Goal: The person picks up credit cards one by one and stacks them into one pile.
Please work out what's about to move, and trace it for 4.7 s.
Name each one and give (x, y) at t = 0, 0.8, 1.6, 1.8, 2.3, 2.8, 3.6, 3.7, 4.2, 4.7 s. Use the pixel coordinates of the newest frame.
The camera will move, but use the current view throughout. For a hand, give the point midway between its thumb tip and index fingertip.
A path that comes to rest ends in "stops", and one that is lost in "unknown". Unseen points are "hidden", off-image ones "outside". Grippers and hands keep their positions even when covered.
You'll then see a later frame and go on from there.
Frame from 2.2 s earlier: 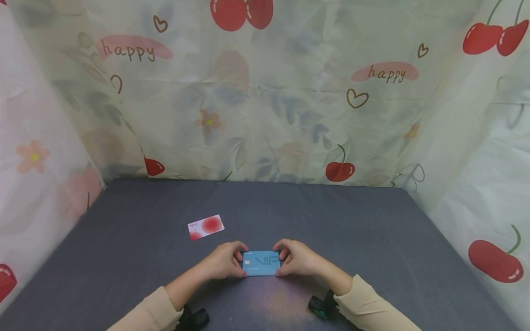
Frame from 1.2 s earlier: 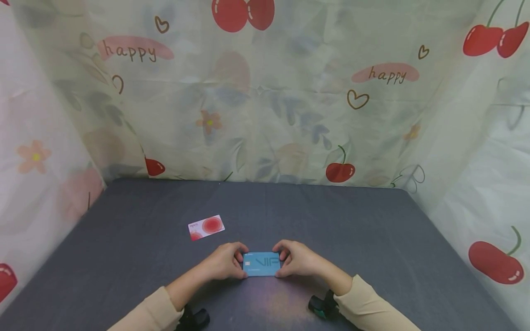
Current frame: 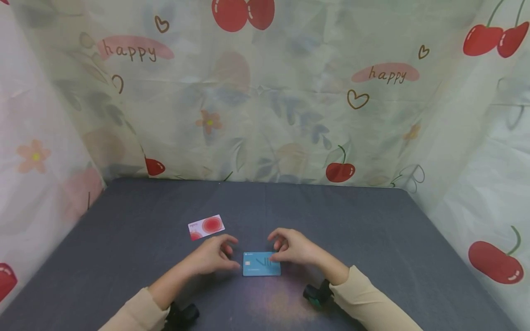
left hand: (239, 251) (213, 235) (195, 230) (194, 230) (194, 229) (194, 229) (195, 229) (195, 229) (195, 228) (197, 224)
right hand: (269, 247) (250, 231) (228, 222) (225, 223) stops

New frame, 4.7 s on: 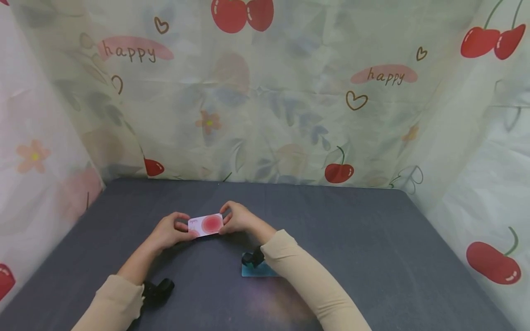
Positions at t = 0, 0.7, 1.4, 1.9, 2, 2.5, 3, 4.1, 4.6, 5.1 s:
pink and white credit card: (206, 225) (215, 222) (224, 222) (231, 224) (233, 225) (239, 228) (243, 230) (251, 238) (253, 242) (255, 244)
left hand: (196, 225) (204, 220) (212, 220) (218, 222) (219, 223) (224, 225) (228, 227) (236, 235) (238, 239) (240, 241)
right hand: (223, 221) (231, 219) (241, 219) (248, 221) (250, 222) (255, 224) (260, 227) (267, 235) (269, 238) (271, 241)

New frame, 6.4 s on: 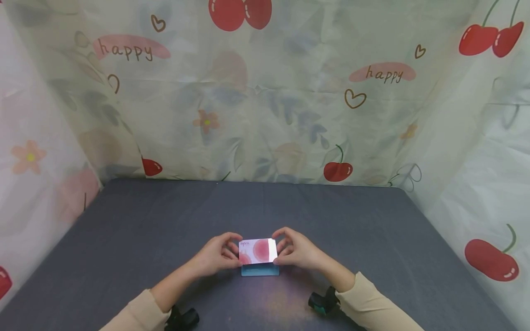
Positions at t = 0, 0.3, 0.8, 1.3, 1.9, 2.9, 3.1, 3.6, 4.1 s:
pink and white credit card: (258, 251) (258, 254) (260, 256) (260, 259) (260, 260) (260, 263) (260, 263) (260, 263) hidden
left hand: (243, 248) (244, 250) (245, 252) (245, 255) stops
right hand: (273, 247) (273, 249) (274, 252) (275, 254) (276, 256) stops

